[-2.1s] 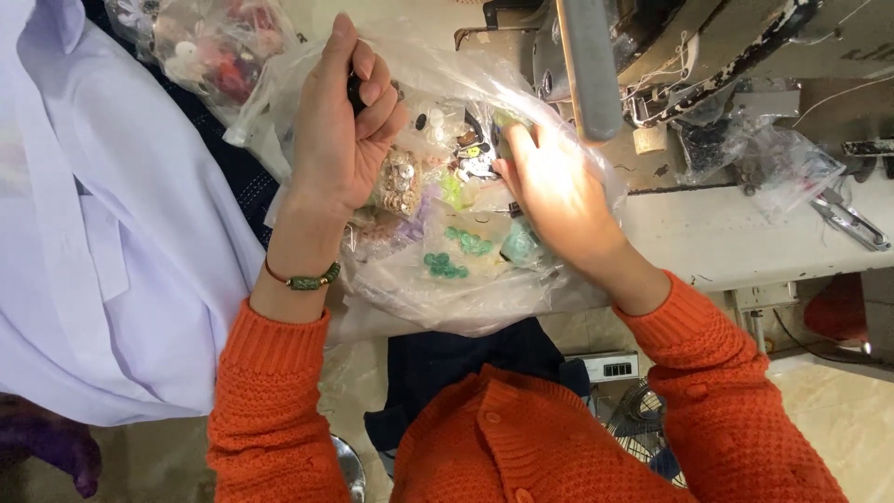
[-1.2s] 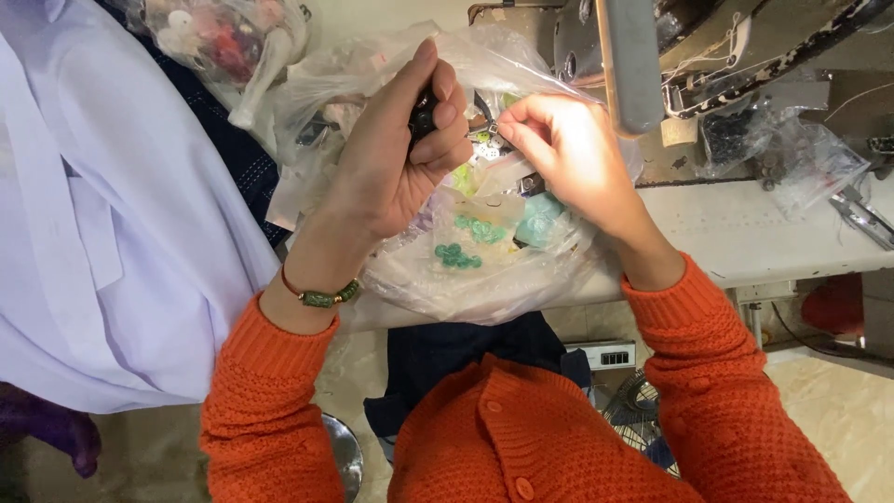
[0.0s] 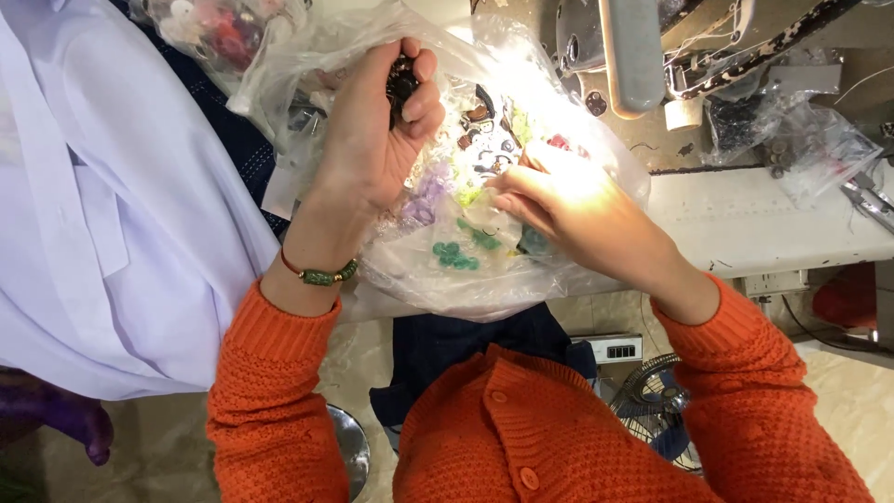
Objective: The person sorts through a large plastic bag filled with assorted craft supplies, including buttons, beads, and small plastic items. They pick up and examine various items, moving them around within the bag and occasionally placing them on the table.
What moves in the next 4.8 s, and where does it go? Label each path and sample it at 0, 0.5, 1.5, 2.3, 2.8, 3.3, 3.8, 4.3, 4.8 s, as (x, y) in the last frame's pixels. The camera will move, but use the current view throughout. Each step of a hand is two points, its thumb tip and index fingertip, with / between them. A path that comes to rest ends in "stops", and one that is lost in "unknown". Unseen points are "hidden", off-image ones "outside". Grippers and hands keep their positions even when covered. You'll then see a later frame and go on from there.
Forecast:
handful of black buttons: (401, 87) (401, 87) (439, 117) (440, 115) (431, 105) (424, 103) (394, 83) stops
packet of pale yellow-green buttons: (524, 123) (524, 123) (524, 123) (525, 117) (514, 178) stops
left hand: (401, 43)/(409, 58) (405, 46)/(412, 57) (453, 56)/(466, 91) (446, 61)/(457, 97) (433, 50)/(448, 82) (423, 48)/(440, 80) (383, 27)/(406, 50) stops
right hand: (500, 209)/(502, 191) (527, 219)/(523, 188) (701, 130)/(738, 81) (547, 154)/(530, 132) (546, 157)/(533, 129) (575, 117)/(536, 82) (479, 119)/(452, 68) (521, 147)/(549, 162) (526, 132)/(470, 81)

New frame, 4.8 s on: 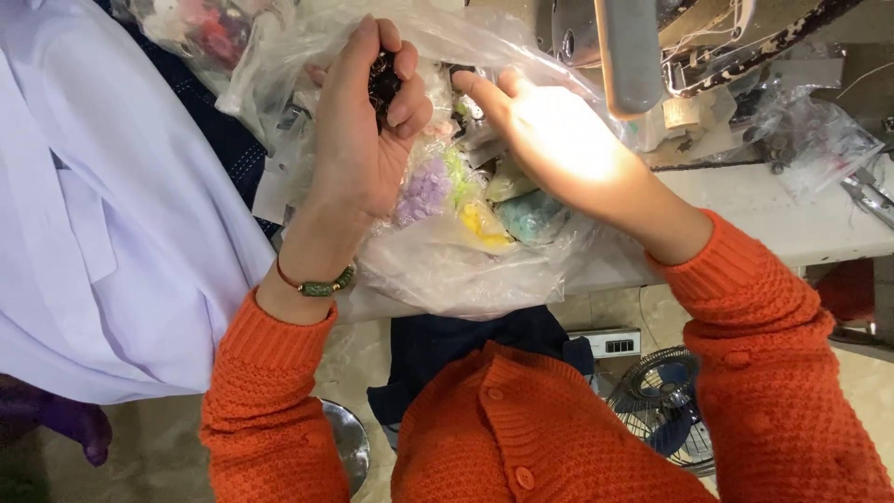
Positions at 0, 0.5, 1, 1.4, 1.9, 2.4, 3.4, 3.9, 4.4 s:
left hand: (368, 27)/(392, 51) (370, 30)/(395, 52) (376, 29)/(401, 57) (375, 31)/(402, 55) (384, 31)/(411, 58) (381, 34)/(408, 60) (370, 26)/(393, 49) (369, 29)/(392, 54) (370, 29)/(388, 56)
right hand: (523, 131)/(466, 79) (522, 139)/(568, 154) (503, 112)/(513, 121) (500, 110)/(510, 118) (480, 118)/(500, 132) (536, 155)/(539, 140) (505, 129)/(490, 93) (521, 76)/(499, 78) (512, 81)/(508, 87)

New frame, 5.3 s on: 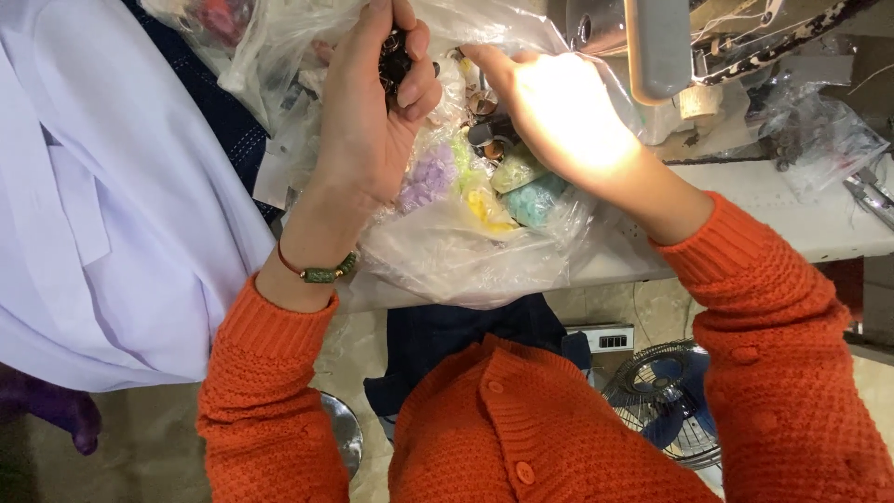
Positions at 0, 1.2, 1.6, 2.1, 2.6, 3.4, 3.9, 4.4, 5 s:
handful of black buttons: (394, 61) (395, 61) (383, 58) (319, 40) (307, 36) (349, 44) stops
packet of gold buttons: hidden hidden hidden (394, 140) (479, 100) (628, 226) (634, 141) hidden hidden
packet of pale yellow-green buttons: (515, 170) (526, 157) (529, 131) (548, 132) (548, 132) (548, 132) (548, 132) (548, 132) hidden
left hand: (388, 2)/(402, 36) (395, 5)/(401, 36) outside/(393, 25) outside/(331, 14) outside/(299, 27) outside/(363, 3) outside/(362, 4) outside/(363, 7) outside/(356, 13)
right hand: (516, 89)/(474, 45) (507, 163)/(496, 142) (521, 130)/(535, 105) (381, 189)/(379, 81) (490, 128)/(484, 94) (628, 225)/(631, 243) (676, 146)/(648, 148) (650, 103)/(631, 87) (513, 162)/(493, 136)

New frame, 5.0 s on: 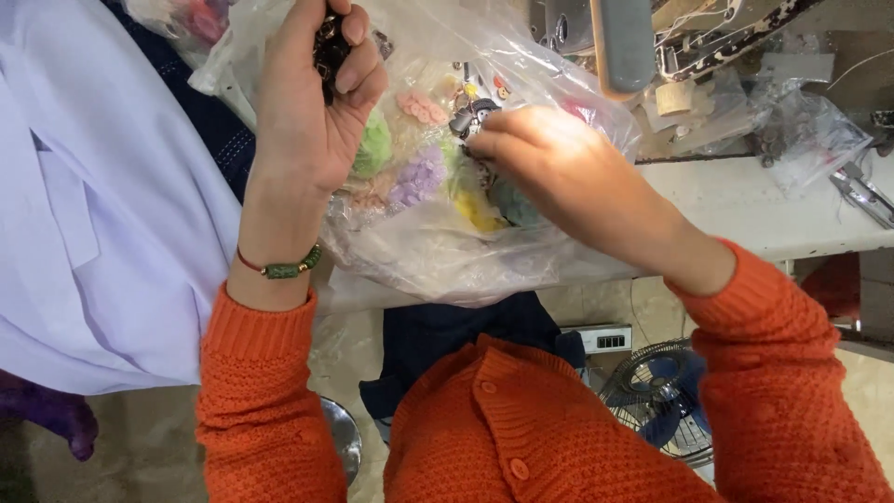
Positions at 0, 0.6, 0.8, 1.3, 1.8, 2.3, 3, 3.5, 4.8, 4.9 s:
handful of black buttons: (331, 52) (342, 55) (342, 56) (341, 55) (343, 56) (345, 58) stops
packet of pale yellow-green buttons: hidden hidden hidden (502, 129) (487, 143) (505, 135) (510, 158) (518, 162) stops
left hand: outside/(336, 21) (345, 1)/(351, 24) outside/(351, 26) outside/(349, 29) (343, 0)/(349, 29) (343, 7)/(354, 32) outside/(356, 28) (346, 5)/(363, 37) stops
right hand: (497, 165)/(476, 139) (479, 106)/(457, 55) (500, 151)/(502, 122) (522, 121)/(533, 136) (483, 174)/(471, 175) (507, 178)/(530, 161) (511, 193)/(500, 152) (554, 125)/(528, 103) (517, 112)/(526, 125) (512, 110)/(521, 122)

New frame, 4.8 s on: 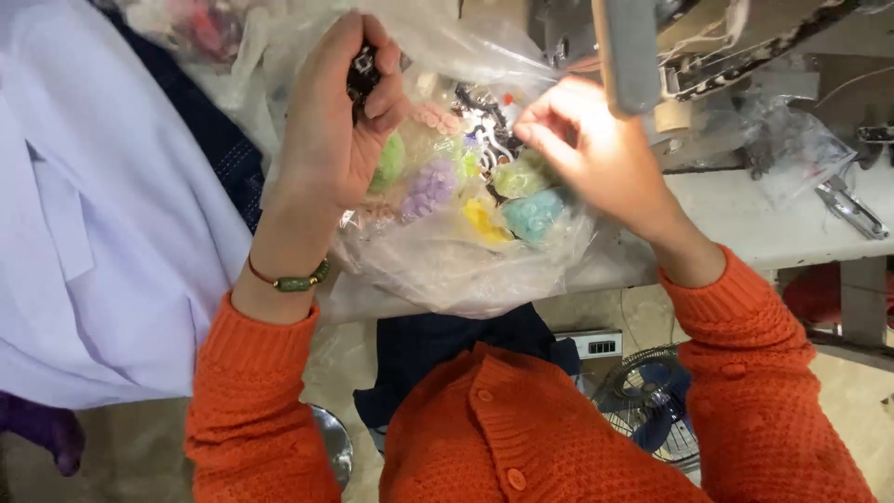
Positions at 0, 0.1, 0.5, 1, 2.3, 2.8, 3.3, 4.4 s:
handful of black buttons: (363, 77) (361, 72) (395, 97) (393, 95) (348, 69) (348, 68) (406, 108) hidden
packet of pale yellow-green buttons: (522, 176) (522, 176) (522, 176) (522, 176) (522, 176) (522, 176) (533, 165) (547, 160)
packet of yellow buttons: (485, 221) (485, 221) (485, 221) (485, 221) (485, 221) (485, 221) (485, 221) (464, 180)
left hand: (362, 24)/(377, 45) (359, 22)/(372, 44) (398, 37)/(416, 66) (394, 37)/(414, 64) (347, 11)/(364, 34) (350, 14)/(359, 41) (428, 50)/(436, 95) (403, 145)/(403, 176)
right hand: (522, 125)/(530, 137) (517, 122)/(526, 134) (537, 130)/(533, 125) (526, 129)/(520, 110) (475, 232)/(478, 209) (491, 283)/(497, 284) (510, 238)/(500, 211) (530, 187)/(556, 192)

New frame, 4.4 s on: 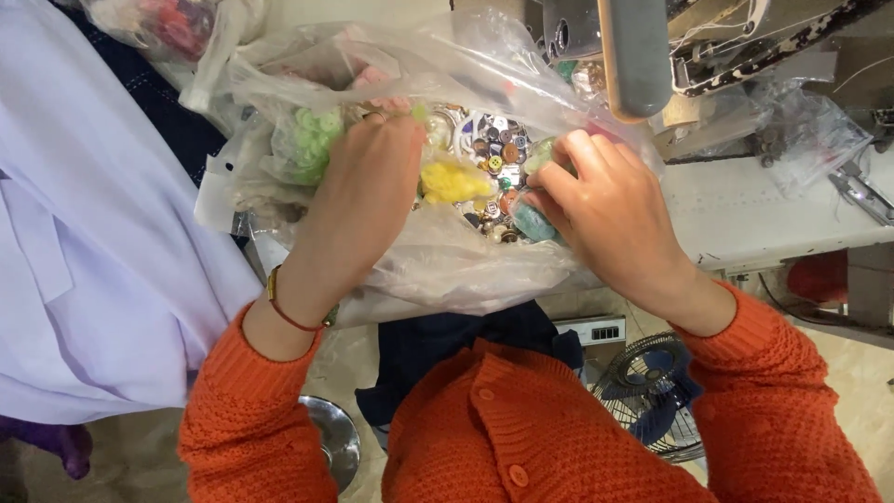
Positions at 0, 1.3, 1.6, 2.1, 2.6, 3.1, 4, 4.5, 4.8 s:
handful of black buttons: hidden hidden hidden (418, 262) (437, 242) (409, 252) (416, 248) stops
large translucent plastic bag: (433, 170) (443, 167) (445, 171) (450, 182) stops
packet of pale yellow-green buttons: (542, 156) (540, 166) (543, 165) (536, 170) (530, 176) stops
packet of yellow buttons: (454, 182) (453, 162) stops
left hand: (389, 145)/(389, 179) (475, 212)/(431, 246) (468, 232)/(482, 255) (404, 209)/(417, 229) (414, 194)/(431, 205) (387, 213)/(402, 218) (389, 213)/(411, 190) (387, 211)/(405, 176) (389, 212)/(408, 178)
right hand: (525, 185)/(552, 190) (534, 224)/(535, 197) (525, 225)/(524, 210) (492, 198)/(514, 210) (472, 233)/(478, 212) (534, 224)/(498, 216) (489, 187)/(515, 193) (489, 195)/(508, 216) (483, 201)/(505, 209)

